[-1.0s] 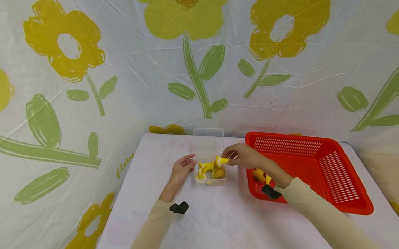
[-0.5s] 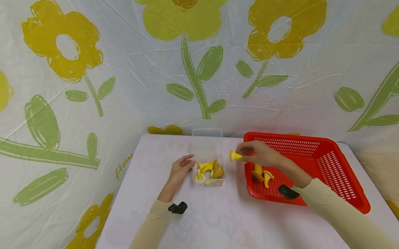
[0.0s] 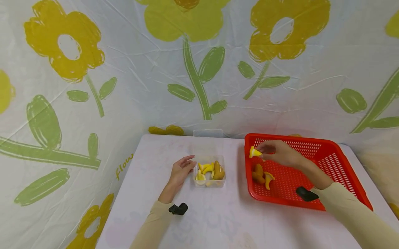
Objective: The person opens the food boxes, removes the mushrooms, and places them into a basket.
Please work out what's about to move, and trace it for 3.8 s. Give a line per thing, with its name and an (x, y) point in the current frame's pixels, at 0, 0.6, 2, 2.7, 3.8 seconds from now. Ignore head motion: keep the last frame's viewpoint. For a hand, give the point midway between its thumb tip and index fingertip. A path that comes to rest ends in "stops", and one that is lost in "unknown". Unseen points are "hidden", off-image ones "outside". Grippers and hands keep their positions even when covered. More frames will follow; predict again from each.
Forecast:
yellow chanterelle mushroom: (254, 152) (264, 153) (268, 162) (276, 164) (276, 164)
right hand: (264, 156) (275, 156) (279, 163) (271, 156) (238, 155)

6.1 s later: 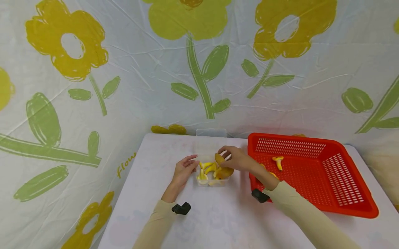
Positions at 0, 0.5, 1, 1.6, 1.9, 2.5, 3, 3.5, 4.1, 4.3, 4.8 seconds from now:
brown mushroom cluster: (223, 165) (234, 161) (247, 156) (262, 151) (265, 151) (269, 155) (268, 157) (265, 157) stops
right hand: (225, 160) (239, 157) (254, 152) (271, 147) (273, 148) (277, 152) (276, 154) (274, 150) (267, 148) (261, 147) (247, 149)

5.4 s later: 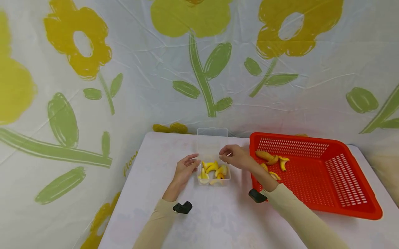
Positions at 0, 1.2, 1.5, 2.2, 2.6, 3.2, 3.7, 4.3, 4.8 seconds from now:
yellow chanterelle mushroom: (204, 176) (203, 174) (205, 173) (214, 168) (221, 164) (237, 158) (255, 154) (272, 157) (279, 166)
right hand: (226, 157) (208, 172) (209, 168) (219, 160) (228, 156) (246, 150) (265, 146) (282, 149) (287, 159)

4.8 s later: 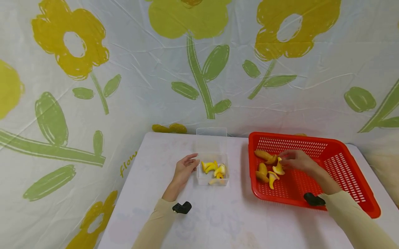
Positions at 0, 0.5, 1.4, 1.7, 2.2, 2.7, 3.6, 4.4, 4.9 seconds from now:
right hand: (286, 160) (286, 161) (267, 155) (259, 154) (242, 155) (228, 158) (217, 171) (219, 173) (219, 166)

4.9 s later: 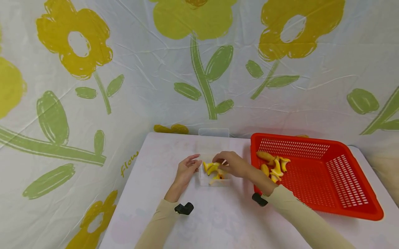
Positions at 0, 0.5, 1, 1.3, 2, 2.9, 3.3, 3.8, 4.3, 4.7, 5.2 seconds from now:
pale yellow chanterelle mushroom: (222, 169) (227, 165) (239, 162) (249, 161) (270, 168) (275, 192) (269, 188) stops
right hand: (222, 166) (230, 159) (244, 156) (255, 155) (276, 162) (277, 186) (275, 182) (271, 170) (259, 164) (247, 161) (235, 162)

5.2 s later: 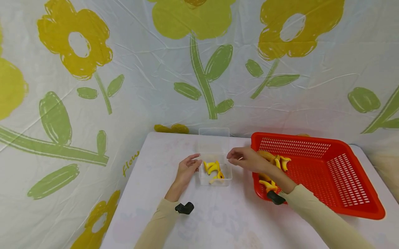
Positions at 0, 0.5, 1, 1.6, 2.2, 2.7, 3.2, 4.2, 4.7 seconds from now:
small yellow chanterelle mushroom: (218, 177) (218, 177) (218, 177) (217, 176) (215, 175) (222, 174) (228, 165) (256, 159) (274, 164)
right hand: (235, 161) (224, 167) (217, 174) (217, 178) (219, 176) (223, 169) (232, 160) (263, 154) (282, 159)

